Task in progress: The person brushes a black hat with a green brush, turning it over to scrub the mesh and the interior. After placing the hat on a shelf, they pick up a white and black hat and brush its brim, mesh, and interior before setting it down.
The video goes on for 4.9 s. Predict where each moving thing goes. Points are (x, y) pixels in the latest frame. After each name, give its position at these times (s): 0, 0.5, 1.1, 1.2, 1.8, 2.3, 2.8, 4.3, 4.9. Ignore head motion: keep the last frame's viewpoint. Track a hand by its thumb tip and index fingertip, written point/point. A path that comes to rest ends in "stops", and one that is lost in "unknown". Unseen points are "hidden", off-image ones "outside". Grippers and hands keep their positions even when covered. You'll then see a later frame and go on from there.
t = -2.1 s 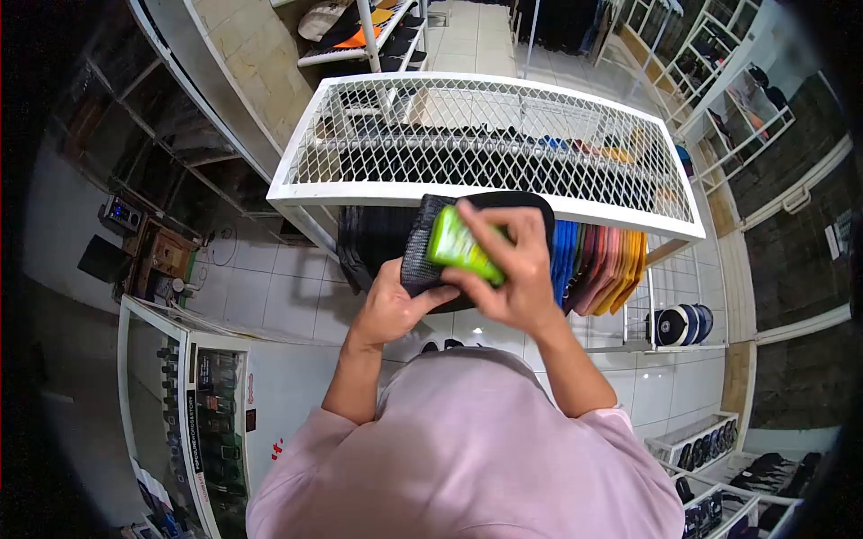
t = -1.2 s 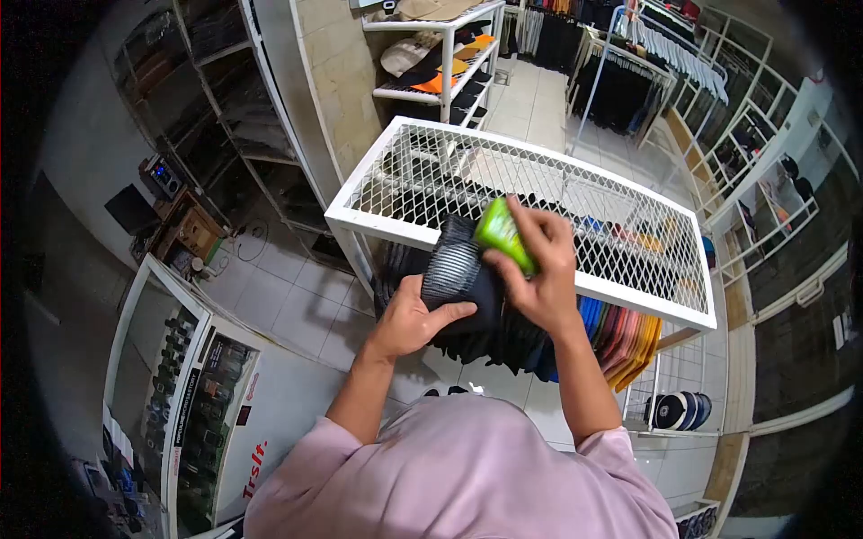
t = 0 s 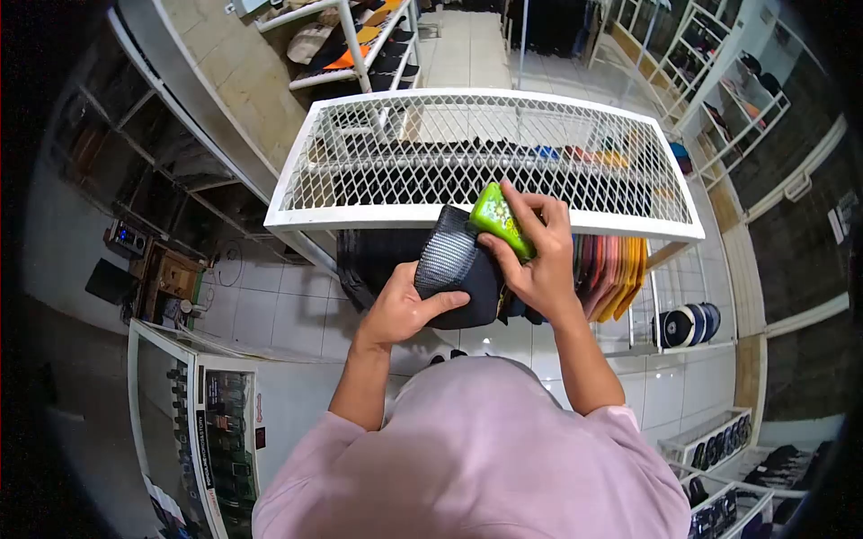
black mesh cap with yellow logo: (460, 269) (496, 254) (527, 260) (529, 274) (547, 259) (546, 262) (593, 289) (660, 351) (685, 356)
green brush: (502, 221) (521, 276) (531, 321) (561, 281) (543, 321) (593, 305) (641, 323) (691, 378) (718, 405)
left hand: (465, 297)/(466, 273) (482, 291)/(486, 268) (506, 301)/(513, 279) (513, 304)/(520, 286) (518, 265)/(537, 264) (487, 253)/(519, 241) (529, 267)/(554, 256) (654, 296)/(669, 311) (684, 300)/(695, 321)
right hand: (478, 256)/(495, 194) (508, 294)/(533, 235) (515, 333)/(544, 278) (538, 303)/(575, 253) (530, 335)/(557, 296) (580, 315)/(613, 281) (651, 335)/(645, 291) (681, 384)/(702, 361) (708, 403)/(727, 389)

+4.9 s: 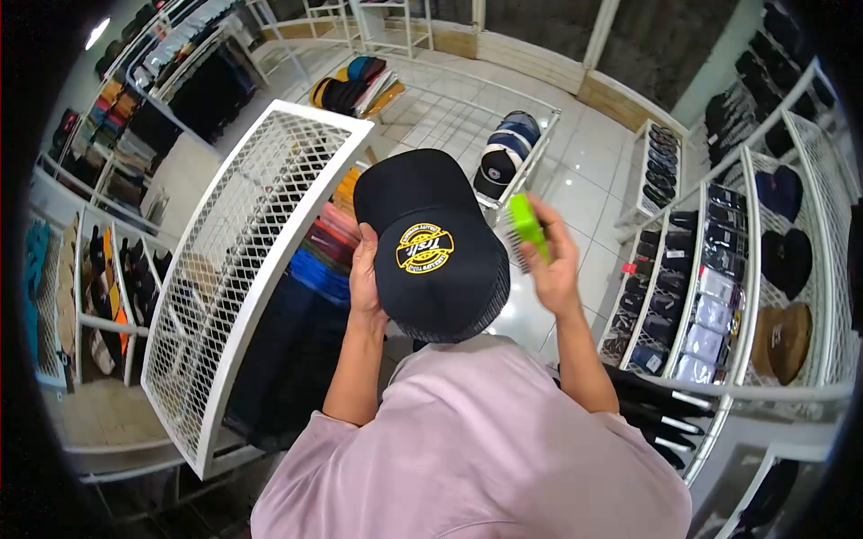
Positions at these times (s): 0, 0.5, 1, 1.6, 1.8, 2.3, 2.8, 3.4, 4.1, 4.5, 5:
black mesh cap with yellow logo: (430, 247) (459, 244) (502, 214) (498, 244) (514, 262) (511, 254) (519, 262) (518, 257) (521, 245) (522, 245) (517, 236)
green brush: (527, 229) (538, 271) (590, 241) (562, 214) (505, 209) (551, 210) (530, 214) (536, 217) (562, 217) (575, 220) (590, 214)
left hand: (356, 228)/(401, 213) (406, 217)/(433, 222) (449, 216)/(447, 205) (470, 226)/(462, 226) (483, 229)/(474, 231) (489, 226)/(478, 231) (496, 226)/(484, 228) (492, 226)/(489, 221) (486, 229)/(489, 205) (484, 232)/(486, 203) (475, 221)/(476, 201)
right hand: (508, 246)/(519, 203) (513, 282)/(546, 224) (558, 247)/(560, 236) (552, 215)/(576, 194) (494, 216)/(526, 197) (532, 210)/(571, 187) (522, 211)/(568, 198) (529, 209)/(575, 205) (545, 208)/(591, 208) (559, 210)/(606, 213) (570, 224)/(598, 190)

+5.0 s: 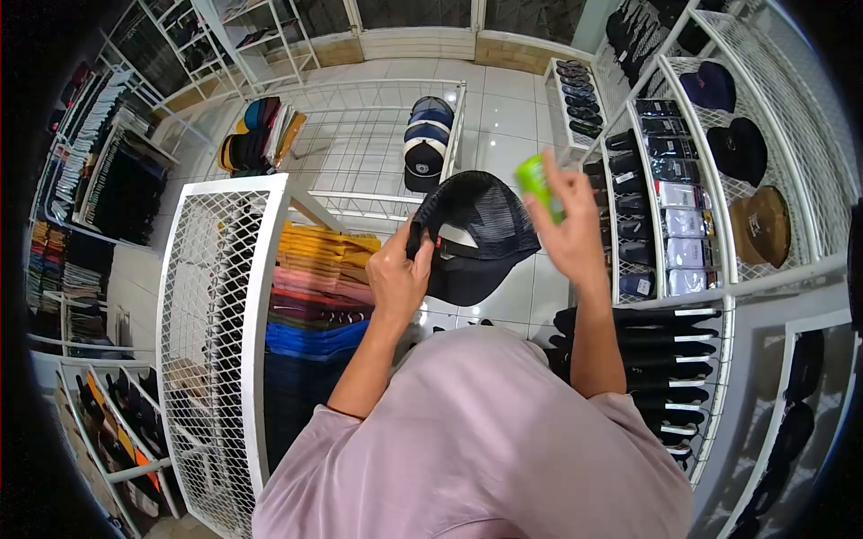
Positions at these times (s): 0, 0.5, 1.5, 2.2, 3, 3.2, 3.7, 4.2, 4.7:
black mesh cap with yellow logo: (473, 236) (463, 229) (447, 204) (480, 250) (458, 206) (451, 203) (453, 190) (452, 201) (455, 197)
green brush: (539, 189) (511, 224) (547, 233) (527, 170) (500, 224) (502, 229) (477, 256) (497, 238) (514, 229)
left hand: (426, 238)/(419, 217) (424, 235)/(415, 208) (434, 229)/(443, 234) (455, 252)/(451, 273) (450, 231)/(460, 246) (447, 229)/(462, 245) (442, 224)/(462, 237) (439, 227)/(458, 241) (445, 231)/(463, 231)
right hand: (522, 206)/(539, 161) (510, 236)/(514, 205) (505, 240)/(540, 210) (512, 191)/(537, 150) (484, 252)/(490, 220) (489, 245)/(493, 214) (469, 269)/(474, 237) (488, 254)/(491, 222) (503, 242)/(514, 206)

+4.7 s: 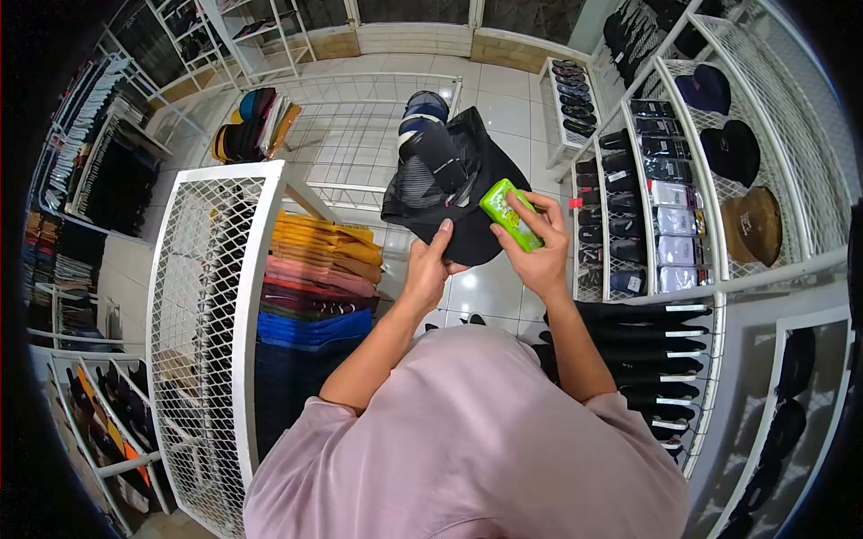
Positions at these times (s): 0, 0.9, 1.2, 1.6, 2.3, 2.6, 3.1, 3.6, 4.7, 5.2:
black mesh cap with yellow logo: (452, 186) (444, 184) (441, 188) (442, 207) (356, 185) (191, 258) (180, 293) (295, 160) hidden hidden
green brush: (511, 216) (464, 255) (463, 257) (503, 205) (415, 263) (319, 182) (230, 221) stops
left hand: (441, 219)/(458, 220) (440, 224)/(454, 228) (438, 230)/(453, 234) (454, 243)/(459, 239) (368, 230)/(369, 224) (207, 297)/(205, 293) (191, 333)/(201, 328) (278, 197)/(300, 198) (801, 103)/(804, 117) unknown
right hand: (499, 230)/(511, 195) (467, 264)/(464, 233) (465, 270)/(461, 239) (495, 220)/(510, 181) (421, 276)/(414, 233) (314, 201)/(309, 163) (224, 231)/(215, 212) (363, 203)/(361, 190) (810, 214)/(823, 196) unknown

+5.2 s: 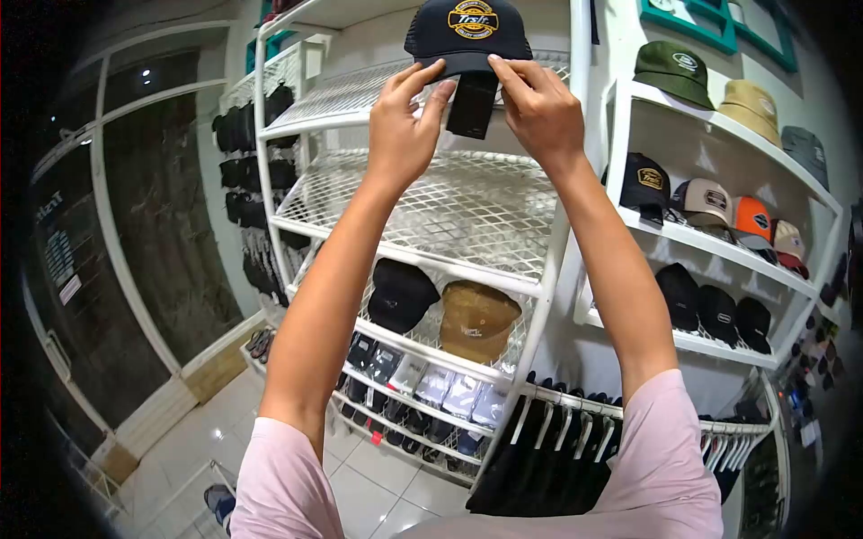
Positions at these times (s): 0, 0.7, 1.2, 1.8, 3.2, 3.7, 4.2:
black mesh cap with yellow logo: (468, 34) (504, 57) (504, 60) (511, 73) hidden hidden hidden
left hand: (446, 82)/(436, 62) (481, 95)/(480, 84) (478, 107)/(471, 79) (417, 291)/(407, 269) outside/(248, 535) outside outside
right hand: (507, 86)/(494, 57) (520, 99)/(517, 79) (510, 106)/(516, 83) (475, 281)/(482, 251) outside/(265, 537) outside (272, 526)/(282, 537)

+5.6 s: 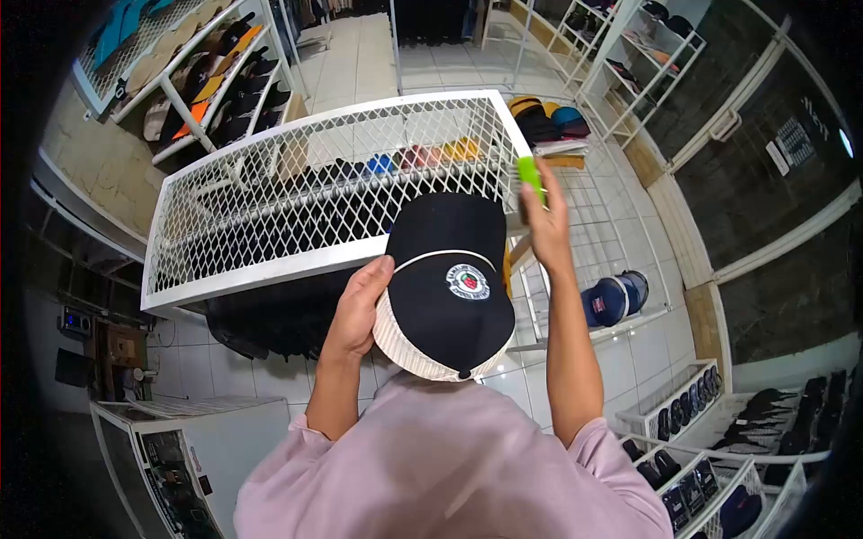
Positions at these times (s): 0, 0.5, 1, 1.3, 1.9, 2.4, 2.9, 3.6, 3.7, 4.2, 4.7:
green brush: (531, 181) (632, 315) (604, 319) (589, 317) (594, 320) (562, 342) (590, 325) (572, 347) (608, 329) (591, 350) (602, 338)
black and white cap: (446, 287) (531, 338) (535, 364) (525, 375) (530, 376) (530, 375) (529, 371) (523, 370) (523, 364) (527, 369) (536, 365)
left hand: (382, 259)/(409, 256) (508, 297)/(536, 302) (543, 338)/(552, 334) (532, 407)/(547, 350) (533, 412)/(551, 355) (528, 408)/(550, 351) (527, 408)/(549, 350) (530, 330)/(539, 346) (527, 333)/(539, 344) (538, 333)/(549, 314) (550, 322)/(564, 313)
right hand: (523, 192)/(534, 163) (621, 314)/(648, 286) (581, 339)/(614, 294) (572, 335)/(600, 292) (572, 340)/(601, 296) (558, 350)/(588, 307) (564, 343)/(596, 302) (563, 355)/(596, 317) (581, 343)/(614, 313) (570, 366)/(602, 319) (587, 349)/(618, 310)

